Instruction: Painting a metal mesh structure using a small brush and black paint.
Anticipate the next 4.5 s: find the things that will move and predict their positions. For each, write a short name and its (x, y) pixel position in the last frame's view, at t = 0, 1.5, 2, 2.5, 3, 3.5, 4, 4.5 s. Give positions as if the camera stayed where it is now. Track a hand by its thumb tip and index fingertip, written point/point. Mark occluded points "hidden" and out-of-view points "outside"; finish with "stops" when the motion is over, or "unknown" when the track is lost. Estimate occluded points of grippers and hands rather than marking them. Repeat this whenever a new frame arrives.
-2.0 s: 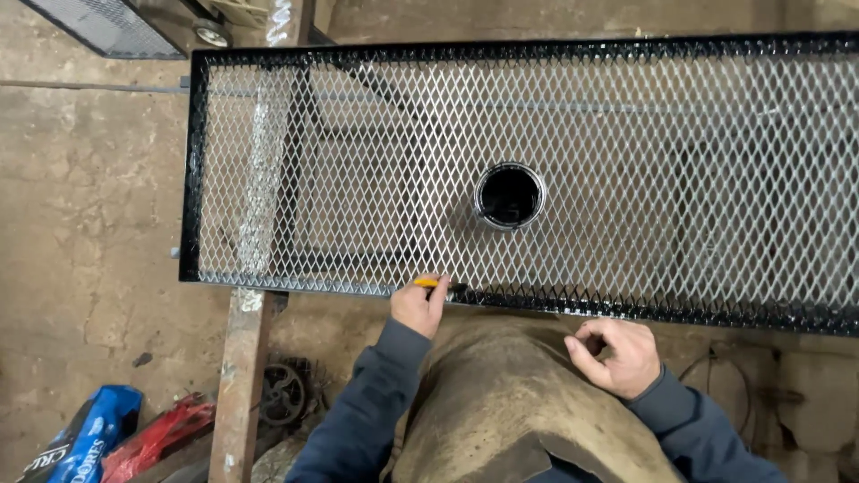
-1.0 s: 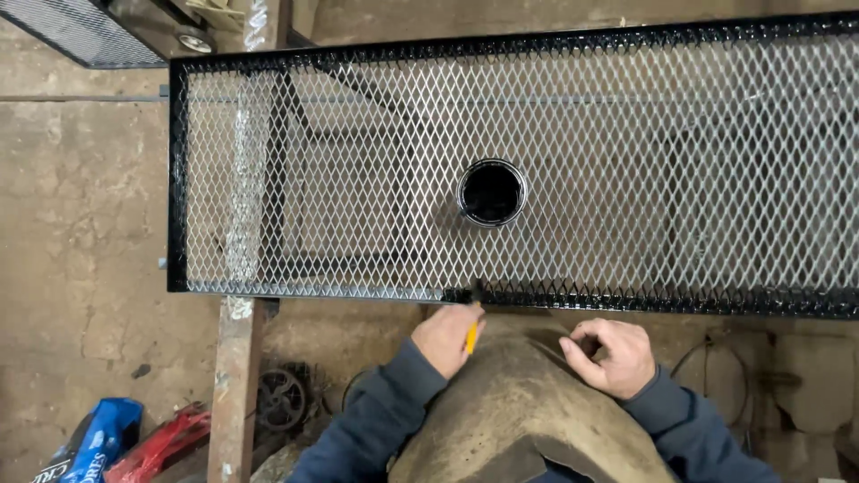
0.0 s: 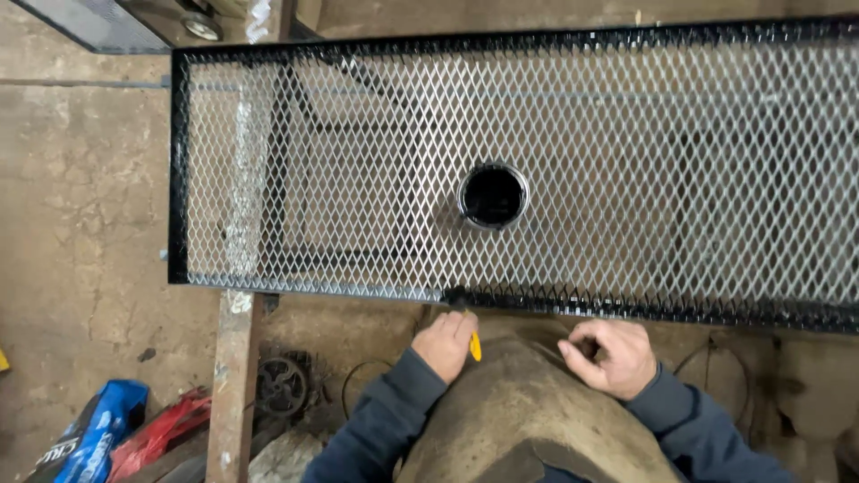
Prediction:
small paintbrush with yellow handle: (468, 327) (431, 319) (426, 308) (415, 308) (412, 300) (395, 250) (484, 178) (487, 182)
left hand: (466, 335)/(472, 321) (441, 321)/(435, 312) (439, 306)/(436, 299) (425, 301)/(414, 304) (414, 292)/(407, 295) (393, 250)/(390, 237) (484, 190)/(486, 172) (491, 186)/(490, 171)
right hand: (564, 343)/(578, 339) (556, 337)/(568, 331) (567, 331)/(581, 326) (572, 330)/(584, 326) (567, 327)/(580, 324) (567, 323)/(580, 322) (577, 323)/(594, 324) (586, 328)/(600, 329)

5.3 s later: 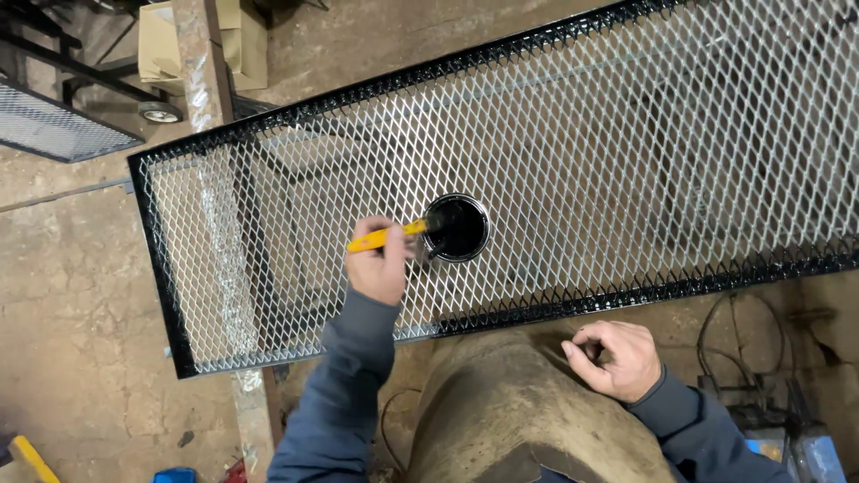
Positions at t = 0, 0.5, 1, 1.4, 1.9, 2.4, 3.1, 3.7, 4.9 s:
small paintbrush with yellow handle: (401, 231) (386, 321) (395, 344) (405, 331) (411, 334) (400, 338) (418, 354) (421, 354) (439, 349)
left hand: (405, 233)/(402, 226) (361, 326)/(372, 317) (403, 340)/(394, 337) (413, 326)/(404, 331) (422, 324)/(413, 329) (408, 332)/(400, 337) (423, 361)/(422, 360) (430, 360)/(425, 347) (436, 352)/(432, 342)
right hand: (567, 344)/(581, 341) (549, 340)/(561, 336) (530, 343)/(542, 337) stops

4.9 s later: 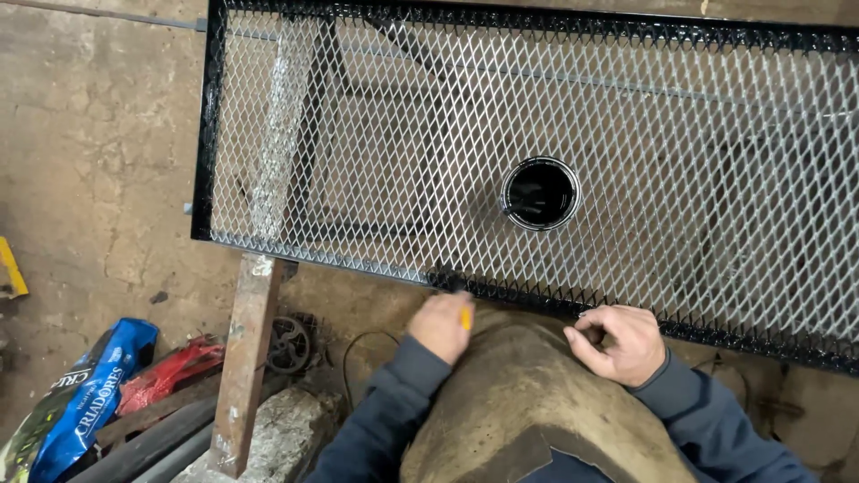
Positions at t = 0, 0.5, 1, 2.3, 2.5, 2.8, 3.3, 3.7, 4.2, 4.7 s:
small paintbrush with yellow handle: (462, 305) (479, 311) (443, 296) (410, 270) (423, 256) (426, 259) (435, 260) (456, 267) (451, 271) (429, 263)
left hand: (459, 306)/(456, 295) (476, 311)/(473, 302) (448, 304)/(449, 292) (423, 270)/(413, 266) (435, 258)/(418, 267) (436, 257)/(420, 265) (448, 258)/(440, 260) (464, 267)/(456, 266) (463, 274)/(459, 272) (439, 262)/(436, 263)
right hand: (569, 329)/(583, 325) (568, 328)/(583, 324) (570, 326)/(584, 323) (563, 325)/(576, 321) (561, 323)/(575, 320) stops

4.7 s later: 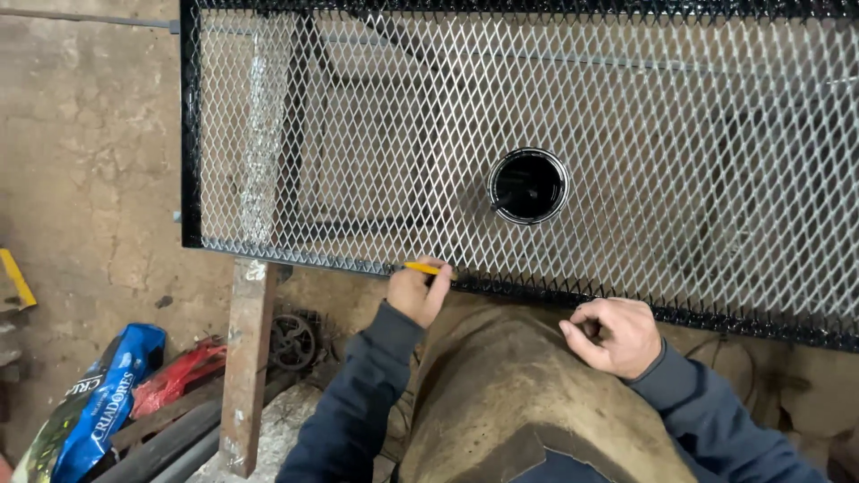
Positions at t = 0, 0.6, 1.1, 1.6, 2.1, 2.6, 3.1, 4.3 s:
small paintbrush with yellow handle: (432, 270) (414, 266) (405, 287) (449, 305) (457, 297) (459, 287) (474, 306) (466, 220)
left hand: (442, 269)/(439, 269) (424, 264)/(413, 272) (418, 283)/(414, 281) (450, 305)/(446, 293) (464, 300)/(462, 291) (460, 288)/(459, 281) (472, 306)/(469, 299) (442, 233)/(435, 215)
right hand: (565, 322)/(578, 319) (569, 320)/(584, 316) (572, 320)/(587, 317) (570, 325)/(584, 319) (576, 325)/(591, 321) (593, 321)/(608, 320) (608, 324)/(623, 323) (625, 307)/(643, 308)

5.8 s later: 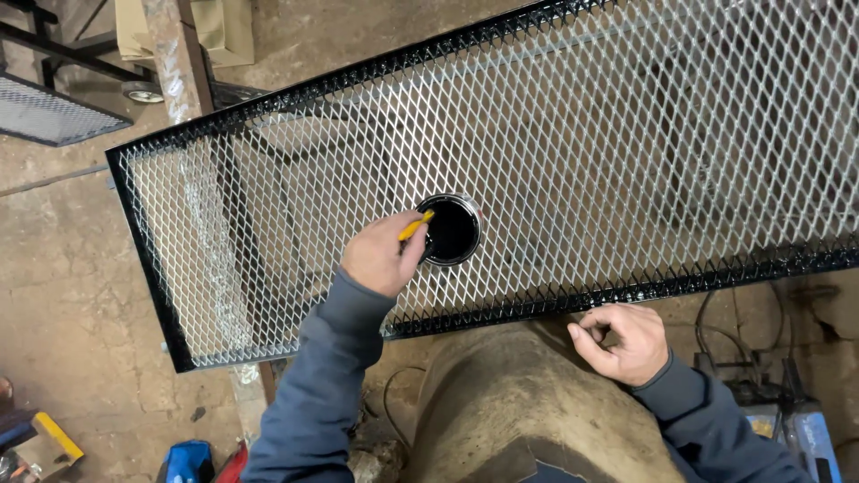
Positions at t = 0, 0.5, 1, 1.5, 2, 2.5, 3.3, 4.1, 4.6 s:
small paintbrush with yellow handle: (423, 221) (362, 286) (353, 343) (355, 331) (366, 328) (355, 339) (371, 349) (381, 343) (404, 346)
left hand: (424, 232)/(419, 217) (322, 296)/(343, 288) (347, 343)/(348, 341) (361, 323)/(356, 323) (374, 322)/(368, 322) (361, 330)/(353, 329) (377, 338)/(373, 337) (387, 333)/(380, 333) (413, 349)/(402, 343)
right hand: (572, 325)/(589, 326) (549, 326)/(564, 322) (511, 337)/(524, 333) (503, 340)/(516, 336) (506, 341)/(519, 336) (504, 340)/(516, 335) (509, 341)/(521, 335) (516, 337)/(530, 330) (523, 336)/(534, 331)

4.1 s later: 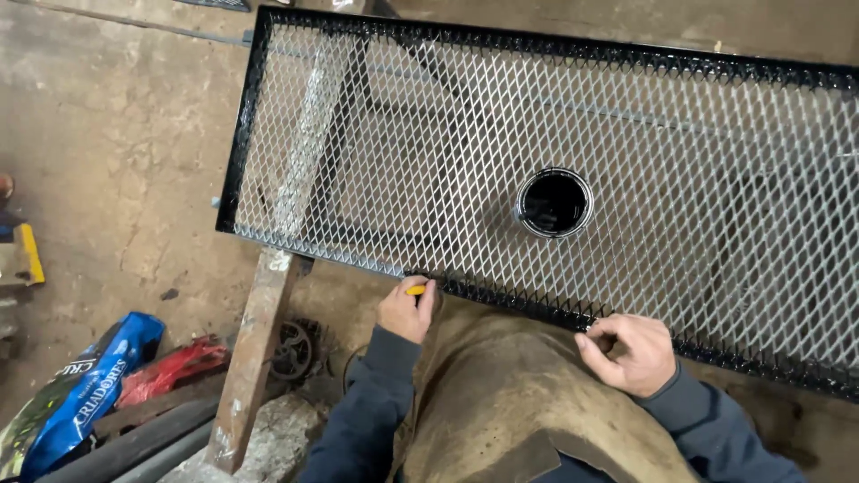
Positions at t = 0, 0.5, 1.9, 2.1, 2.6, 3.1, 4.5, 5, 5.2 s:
small paintbrush with yellow handle: (421, 288) (447, 301) (400, 284) (462, 302) (440, 295) (399, 273) (380, 253) (425, 292) (444, 304)
left hand: (431, 282)/(423, 280) (454, 307)/(447, 296) (408, 284)/(407, 275) (463, 310)/(458, 295) (445, 306)/(441, 290) (402, 272)/(399, 265) (394, 251)/(380, 252) (434, 291)/(426, 285) (448, 318)/(448, 301)
right hand: (580, 336)/(597, 335) (585, 338)/(600, 338) (591, 340)/(608, 338) (590, 338)/(606, 337) (579, 334)/(596, 333) (568, 330)/(584, 329) (566, 326)/(581, 325) (563, 330)/(579, 329) (565, 332)/(582, 332)

